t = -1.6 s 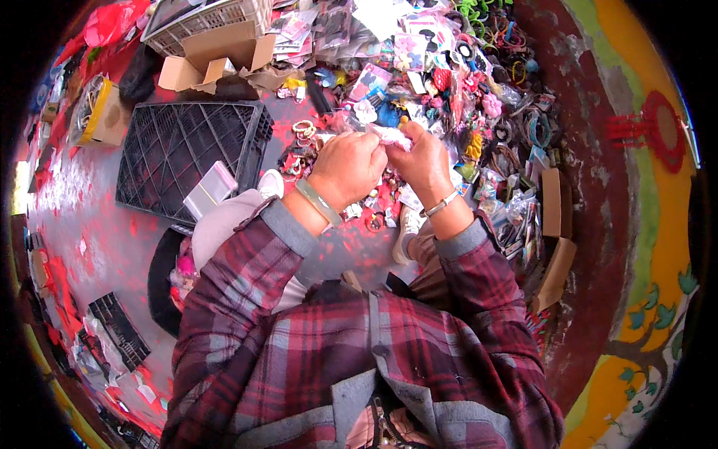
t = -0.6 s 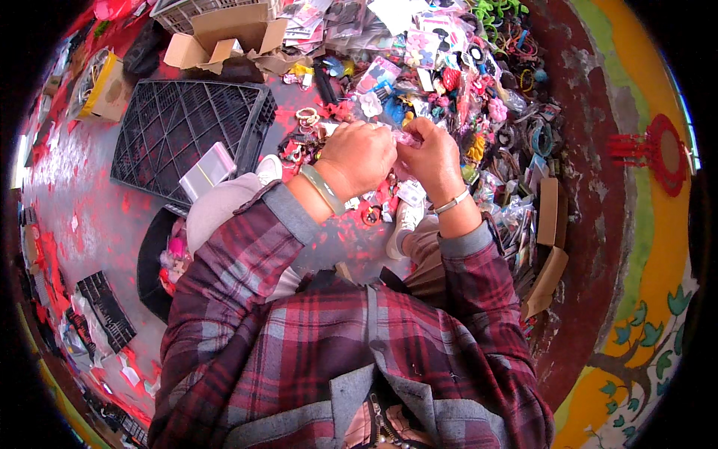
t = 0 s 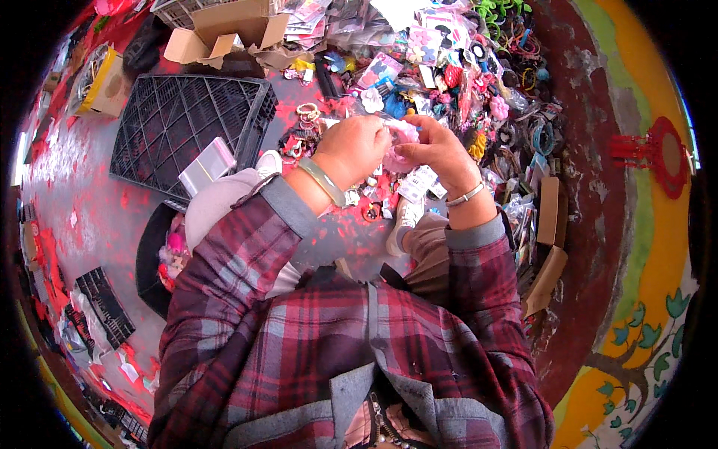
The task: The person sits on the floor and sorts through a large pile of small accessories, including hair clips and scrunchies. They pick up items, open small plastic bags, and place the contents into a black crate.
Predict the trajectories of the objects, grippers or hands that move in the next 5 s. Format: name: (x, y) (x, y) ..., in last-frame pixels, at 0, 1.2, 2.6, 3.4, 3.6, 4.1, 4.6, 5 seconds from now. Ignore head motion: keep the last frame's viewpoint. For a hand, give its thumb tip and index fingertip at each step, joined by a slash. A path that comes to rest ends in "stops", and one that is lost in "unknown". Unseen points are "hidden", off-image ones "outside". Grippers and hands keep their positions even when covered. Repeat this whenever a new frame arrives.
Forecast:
pink scrunchie with tag: (399, 144) (405, 133) (404, 134) (403, 117) (387, 115) stops
small clear plastic bag: (390, 123) (388, 123) (375, 121) (383, 85) (351, 81) (373, 85) (363, 83) (365, 85)
left hand: (386, 131)/(376, 137) (394, 138)/(385, 144) (395, 143)/(387, 144) (386, 110)/(392, 110) (370, 98)/(384, 93) (392, 110)/(406, 104) (366, 90)/(390, 94) (378, 101)/(390, 97)
right hand: (398, 147)/(401, 123) (396, 142)/(397, 139) (397, 142)/(393, 134) (419, 113)/(413, 101) (394, 119)/(390, 108) (396, 123)/(396, 121) stops

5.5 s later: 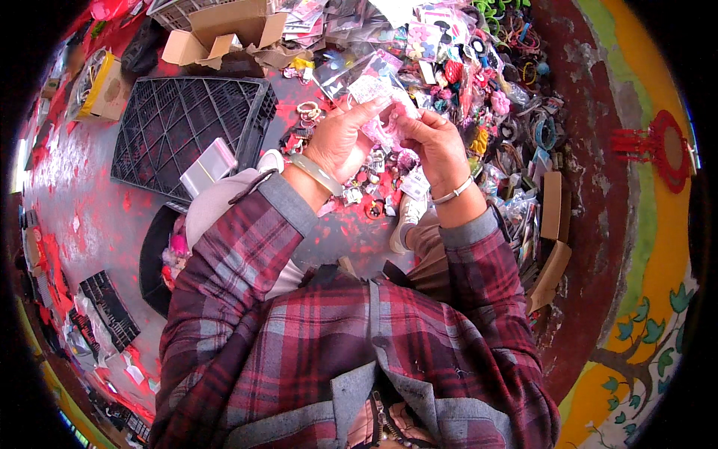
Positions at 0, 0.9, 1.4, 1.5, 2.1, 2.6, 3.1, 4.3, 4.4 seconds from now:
pink scrunchie with tag: (388, 120) (386, 118) (393, 116) (396, 117) (396, 113) (393, 108) (399, 107) stops
small clear plastic bag: (359, 81) (364, 84) (374, 89) (382, 92) (375, 87) (367, 89) (379, 88) (383, 94) (384, 95)
left hand: (378, 101)/(389, 92) (372, 99)/(379, 86) (383, 102)/(398, 99) (386, 106)/(402, 103) (383, 110)/(396, 106) (369, 99)/(382, 99) stops
right hand: (404, 116)/(403, 118) (404, 115)/(397, 108) (392, 120)/(401, 108) (399, 115)/(408, 108) (406, 110)/(404, 107) (413, 114)/(405, 110) (416, 117)/(403, 107) (428, 112)/(420, 105) (426, 114)/(421, 106)

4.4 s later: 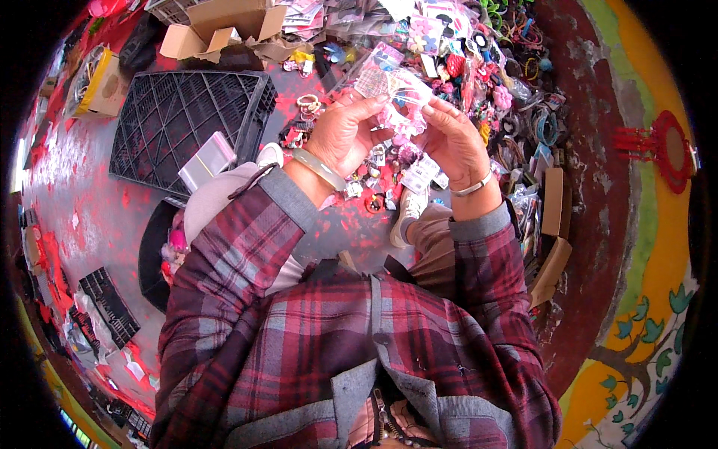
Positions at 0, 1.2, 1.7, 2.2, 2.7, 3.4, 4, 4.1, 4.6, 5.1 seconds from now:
pink scrunchie with tag: (402, 103) (400, 98) (387, 98) (409, 133) (393, 143) (408, 159) (390, 69) (402, 79) (407, 77) (421, 113)
small clear plastic bag: (386, 88) (386, 90) (375, 89) (403, 117) (392, 131) (405, 155) (391, 69) (401, 76) (405, 78) (422, 106)
left hand: (381, 96)/(386, 90) (394, 106)/(399, 94) (381, 107)/(384, 90) (397, 139)/(400, 125) (382, 114)/(381, 111) (389, 141)/(396, 108) (379, 103)/(384, 88) (388, 110)/(393, 94) (383, 111)/(388, 107) (396, 141)/(403, 128)
right hand: (429, 108)/(423, 99) (402, 121)/(408, 130) (436, 107)/(419, 92) (418, 116)/(408, 118) (401, 123)/(397, 124) (404, 147)/(409, 139) (435, 95)/(415, 92) (421, 100)/(406, 97) (419, 108)/(407, 102) (452, 94)/(434, 97)

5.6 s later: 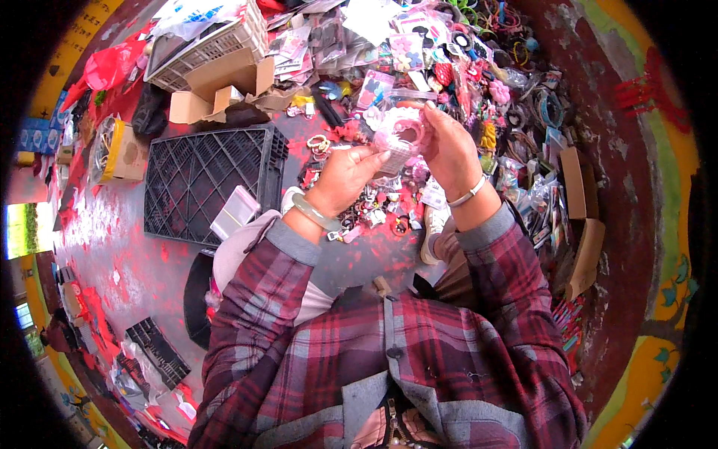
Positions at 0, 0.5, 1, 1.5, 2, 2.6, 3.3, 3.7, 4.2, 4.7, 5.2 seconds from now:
pink scrunchie with tag: (404, 132) (409, 149) (403, 158) (403, 169) (400, 174) (379, 129) (380, 120) (379, 119) (360, 105) (361, 108) (374, 109)
small clear plastic bag: (404, 131) (410, 146) (403, 159) (402, 170) (398, 176) (377, 133) (378, 122) (378, 121) (359, 108) (360, 109) (372, 111)
left hand: (385, 155)/(395, 156) (390, 169)/(397, 171) (385, 167)/(389, 166) (390, 174)/(393, 176) (383, 160)/(388, 166) (349, 131)/(362, 135) (366, 152)/(365, 150) (371, 155)/(373, 146) (353, 140)/(350, 136) (357, 142)/(355, 133) (361, 142)/(362, 138)
right hand: (431, 107)/(404, 107) (419, 119)/(400, 120) (404, 135)/(393, 132) (400, 154)/(399, 148) (399, 146)/(391, 138) (390, 137)/(388, 141) (409, 119)/(394, 124) (411, 114)/(389, 119) (400, 128)/(384, 129) (385, 137)/(376, 139) (395, 141)/(388, 141)

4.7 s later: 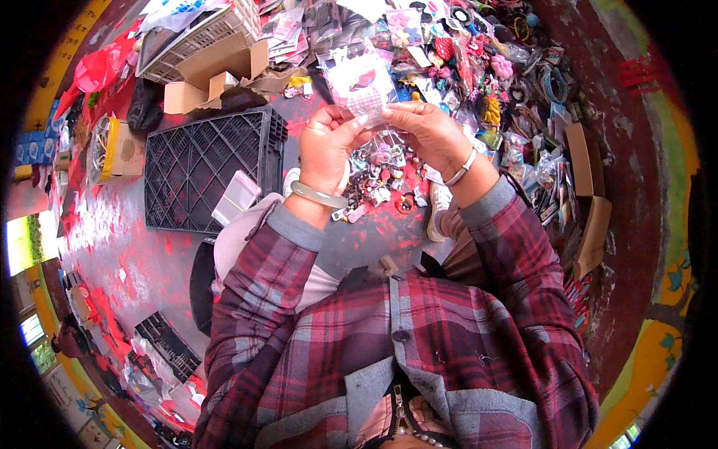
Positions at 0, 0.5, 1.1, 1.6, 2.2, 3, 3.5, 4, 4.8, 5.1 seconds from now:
pink scrunchie with tag: (360, 82) (374, 82) (380, 84) (386, 89) (388, 89) (400, 109) (383, 117) (387, 122) (379, 127) (379, 129)
small clear plastic bag: (359, 83) (372, 84) (377, 86) (384, 92) (387, 94) (400, 110) (384, 118) (387, 119) (381, 128) (380, 128)
left hand: (358, 117)/(355, 108) (362, 117)/(363, 113) (367, 126)/(367, 120) (375, 130)/(372, 129) (374, 130)/(375, 128) (390, 144)/(389, 129) (353, 107)/(365, 101) (353, 105)/(368, 107) (361, 113)/(365, 110) (358, 111)/(367, 107)
right hand: (387, 111)/(378, 113) (397, 114)/(391, 114) (409, 100)/(400, 103) (413, 92)/(400, 98) (419, 88)/(401, 98) (422, 82)/(401, 87) (403, 96)/(384, 97) (404, 93)/(393, 100) (391, 106)/(381, 103) (393, 108)/(384, 106)

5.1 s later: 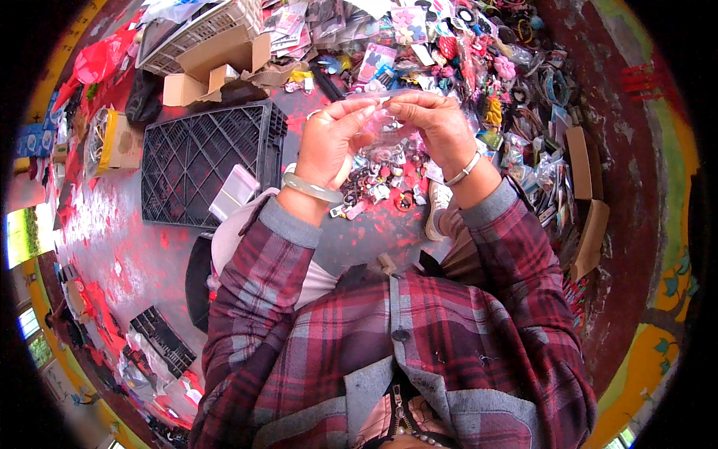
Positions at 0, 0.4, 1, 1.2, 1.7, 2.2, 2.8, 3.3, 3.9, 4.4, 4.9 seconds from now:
pink scrunchie with tag: (384, 126) (391, 125) (380, 133) (382, 134) (379, 128) (377, 124) (367, 115) stops
small clear plastic bag: (385, 125) (391, 123) (380, 141) (382, 142) (383, 130) (376, 124) (367, 117) stops
thin adhesive backing strip: hidden hidden hidden hidden hidden (425, 79) (480, 96) (484, 80) hidden hidden hidden
left hand: (363, 107)/(372, 103) (357, 104)/(371, 99) (375, 112)/(390, 106) (376, 118)/(390, 113) (377, 123)/(388, 109) (352, 106)/(367, 99) (329, 100)/(340, 91) (333, 102)/(345, 94) (333, 103)/(345, 94) (338, 105)/(351, 97) (337, 105)/(352, 97)
right hand: (399, 105)/(389, 102) (401, 102)/(392, 99) (386, 116)/(383, 107) (388, 118)/(385, 109) (393, 117)/(400, 116) (447, 74)/(445, 71) (489, 98)/(489, 97) (491, 86)/(489, 70) (469, 75)/(474, 57) (472, 69)/(458, 61) (447, 95)/(442, 65)

